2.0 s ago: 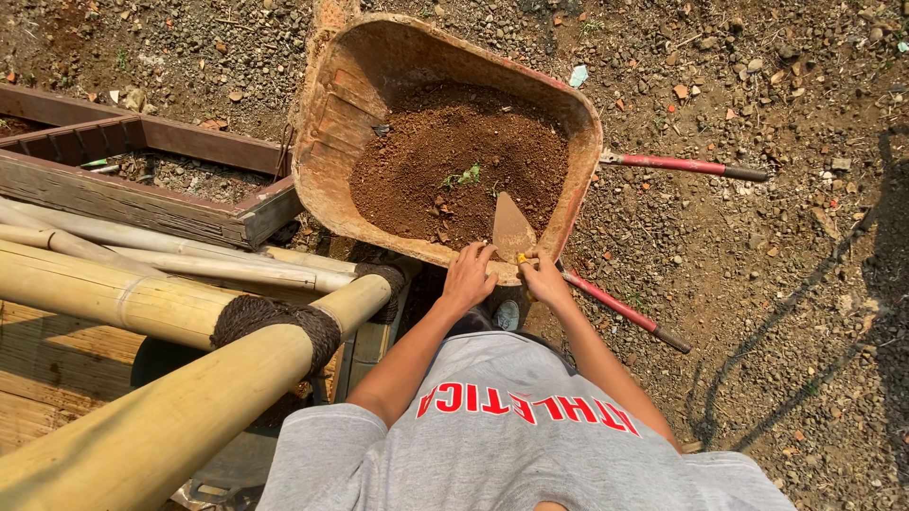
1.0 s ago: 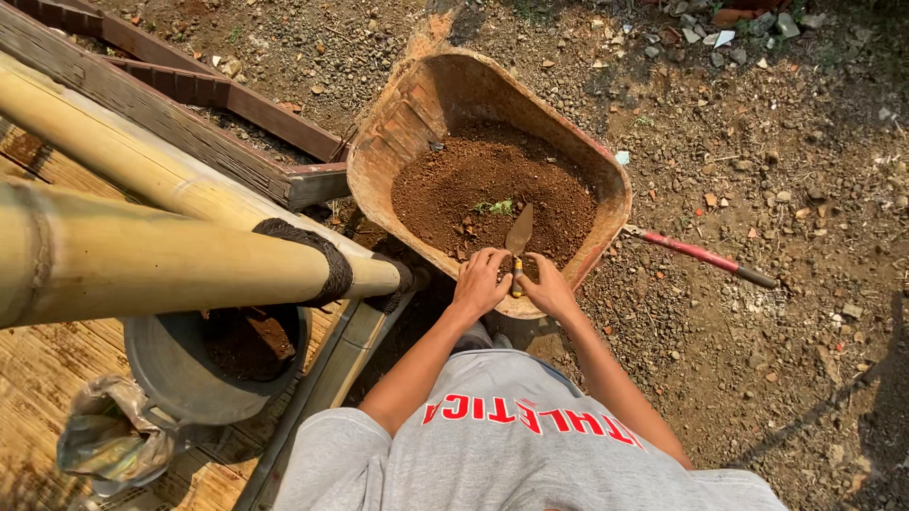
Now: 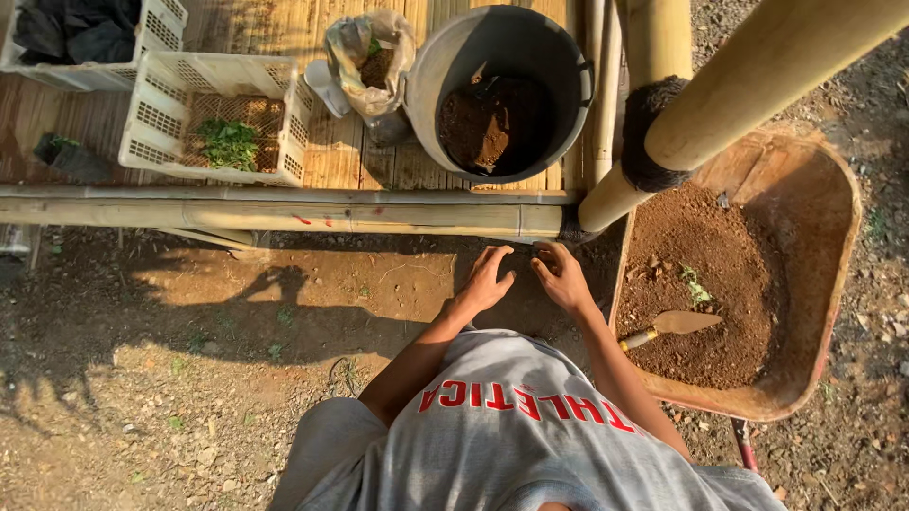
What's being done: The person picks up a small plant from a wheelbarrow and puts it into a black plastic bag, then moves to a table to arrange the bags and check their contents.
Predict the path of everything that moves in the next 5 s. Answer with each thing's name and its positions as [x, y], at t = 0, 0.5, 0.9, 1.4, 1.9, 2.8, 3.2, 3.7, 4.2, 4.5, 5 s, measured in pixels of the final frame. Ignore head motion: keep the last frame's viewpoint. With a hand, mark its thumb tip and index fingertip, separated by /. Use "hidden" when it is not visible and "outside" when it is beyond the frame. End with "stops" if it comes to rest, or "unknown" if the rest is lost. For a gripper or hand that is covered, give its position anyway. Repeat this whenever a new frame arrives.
left hand: [514, 269]/[510, 244] [412, 255]/[392, 234] [423, 253]/[394, 244] [435, 242]/[410, 238] [413, 270]/[387, 271] [254, 370]/[230, 379] [207, 380]/[186, 390] [125, 401]/[102, 414] [32, 439]/[10, 445] outside outside
right hand: [531, 256]/[535, 238] [416, 242]/[406, 224] [407, 237]/[391, 228] [430, 234]/[413, 226] [407, 264]/[389, 261] [243, 363]/[228, 363] [204, 369]/[191, 371] [108, 397]/[98, 400] [17, 432]/[8, 430] outside outside

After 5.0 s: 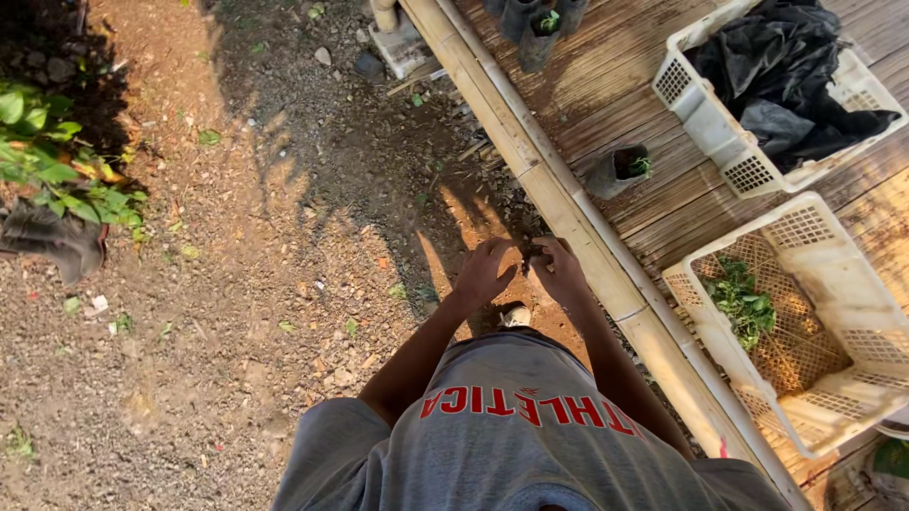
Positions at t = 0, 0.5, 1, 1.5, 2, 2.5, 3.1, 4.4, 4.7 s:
small black polybag with seedling: [618, 170] [618, 170] [618, 170] [618, 170] [648, 182] [641, 186] [641, 190] [585, 212] [557, 233]
left hand: [514, 270]/[512, 242] [606, 255]/[614, 234] [633, 202]/[648, 184] [661, 143]/[674, 124] [650, 163]/[648, 148] [649, 162]/[642, 158] [651, 165]/[643, 163] [577, 192]/[560, 196] [546, 217]/[531, 222]
right hand: [532, 259]/[536, 240] [621, 261]/[632, 248] [653, 204]/[664, 196] [695, 140]/[705, 136] [664, 175]/[679, 178] [657, 185]/[671, 194] [648, 194]/[643, 210] [601, 223]/[599, 236] [576, 243]/[573, 253]

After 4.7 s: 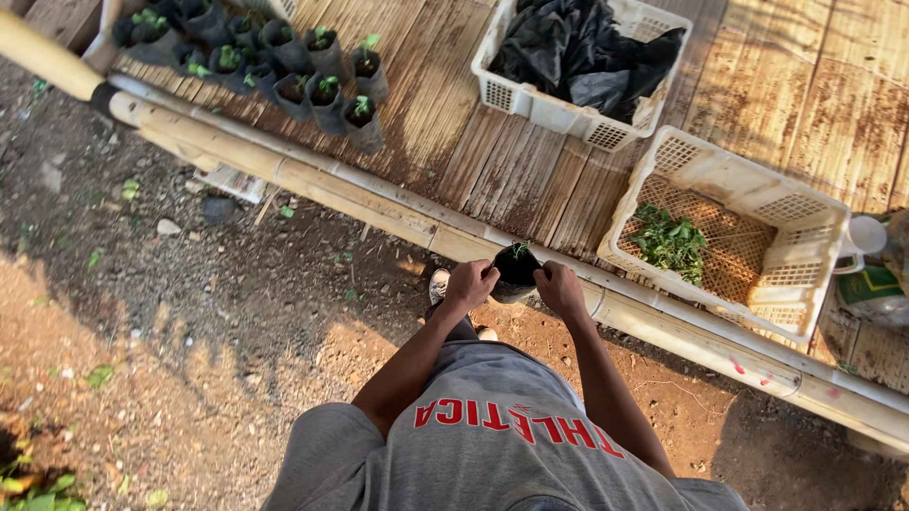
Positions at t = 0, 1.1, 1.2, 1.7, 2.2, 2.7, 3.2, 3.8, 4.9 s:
small black polybag with seedling: [514, 271] [371, 299] [363, 298] [358, 284] [405, 239] [439, 206] [463, 156] [467, 137] [463, 140]
left hand: [496, 266]/[485, 276] [349, 312]/[351, 324] [341, 310]/[345, 319] [334, 292]/[339, 300] [380, 234]/[375, 242] [419, 186]/[414, 192] [446, 138]/[437, 149] [454, 114]/[446, 124] [453, 117]/[443, 122]
right hand: [537, 271]/[541, 280] [383, 291]/[390, 284] [376, 290]/[380, 282] [368, 274]/[381, 273] [419, 239]/[428, 243] [452, 207]/[457, 217] [476, 150]/[480, 162] [479, 135]/[480, 150] [473, 142]/[476, 154]

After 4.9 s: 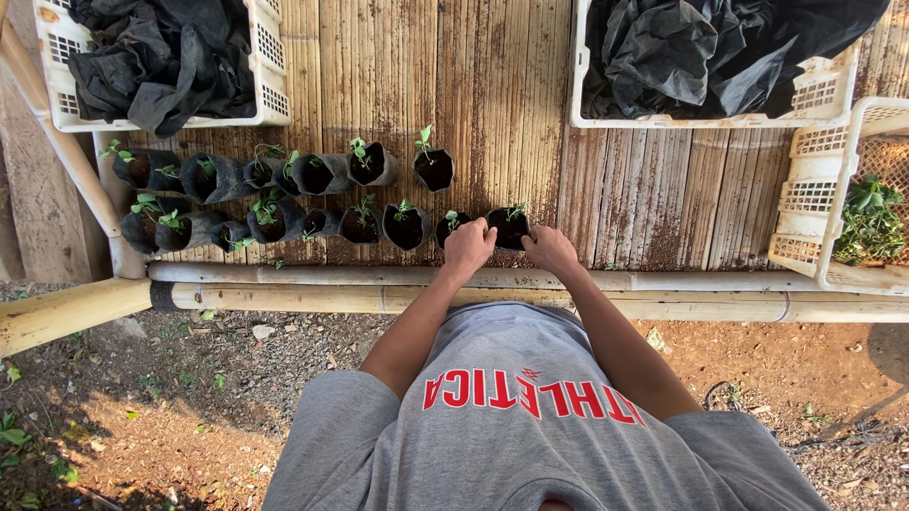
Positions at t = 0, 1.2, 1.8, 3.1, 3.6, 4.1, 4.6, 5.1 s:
left hand: [494, 229]/[484, 238] [486, 313]/[482, 287] [501, 346]/[497, 315] [591, 495]/[614, 480] [666, 449]/[688, 429] [748, 389]/[754, 358] [786, 353]/[773, 321] [788, 313]/[782, 281]
right hand: [526, 239]/[533, 245] [497, 297]/[506, 273] [519, 333]/[529, 306] [602, 496]/[625, 491] [673, 441]/[695, 432] [754, 382]/[771, 361] [808, 350]/[810, 322] [802, 301]/[805, 274]

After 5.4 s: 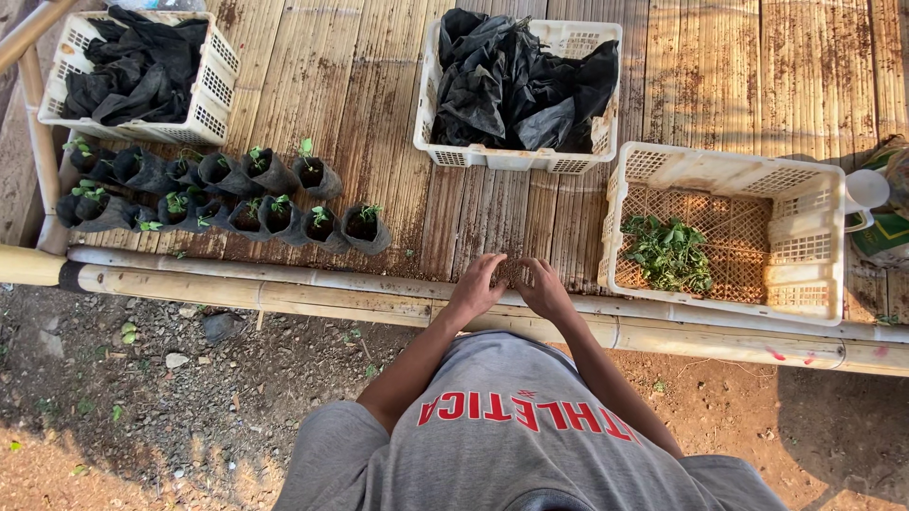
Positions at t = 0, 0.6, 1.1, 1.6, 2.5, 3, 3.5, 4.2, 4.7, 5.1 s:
white plastic crate of empty black bags: [520, 94] [520, 94] [520, 94] [520, 94] [543, 71] [537, 90] [523, 126] [515, 208] [486, 257] [482, 276]
left hand: [506, 284]/[503, 255] [507, 247]/[502, 220] [522, 213]/[516, 192] [538, 164]/[535, 141] [532, 145]/[532, 124] [519, 167]/[517, 147] [508, 206]/[509, 194] [494, 283]/[503, 275] [474, 335]/[477, 316] [464, 372]/[467, 346]
right hand: [516, 282]/[522, 260] [518, 242]/[524, 222] [531, 205]/[536, 191] [550, 161]/[555, 142] [545, 147]/[560, 114] [539, 167]/[544, 146] [531, 202]/[534, 192] [525, 289]/[526, 277] [502, 334]/[505, 318] [484, 364]/[495, 333]

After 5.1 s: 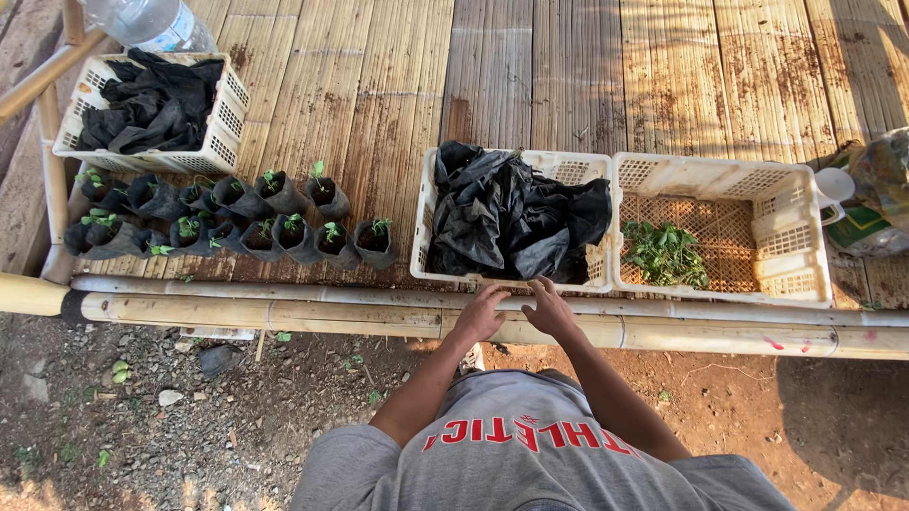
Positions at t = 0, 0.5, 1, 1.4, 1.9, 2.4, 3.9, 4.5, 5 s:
empty black plastic polybag: [541, 255] [541, 255] [541, 255] [541, 255] [549, 262] [545, 259] [558, 203] [497, 188] [527, 188]
left hand: [506, 316]/[506, 293] [526, 343]/[524, 315] [528, 323]/[525, 299] [520, 282]/[523, 263] [520, 259]/[517, 238] [529, 257]/[525, 236] [547, 167]/[539, 171] [524, 200]/[519, 187] [532, 174]/[525, 172]
right hand: [524, 307]/[532, 279] [527, 342]/[534, 313] [528, 328]/[533, 299] [523, 286]/[530, 261] [538, 258]/[571, 231] [540, 262]/[568, 241] [593, 185]/[593, 171] [568, 260]/[563, 246] [559, 181]/[579, 147]

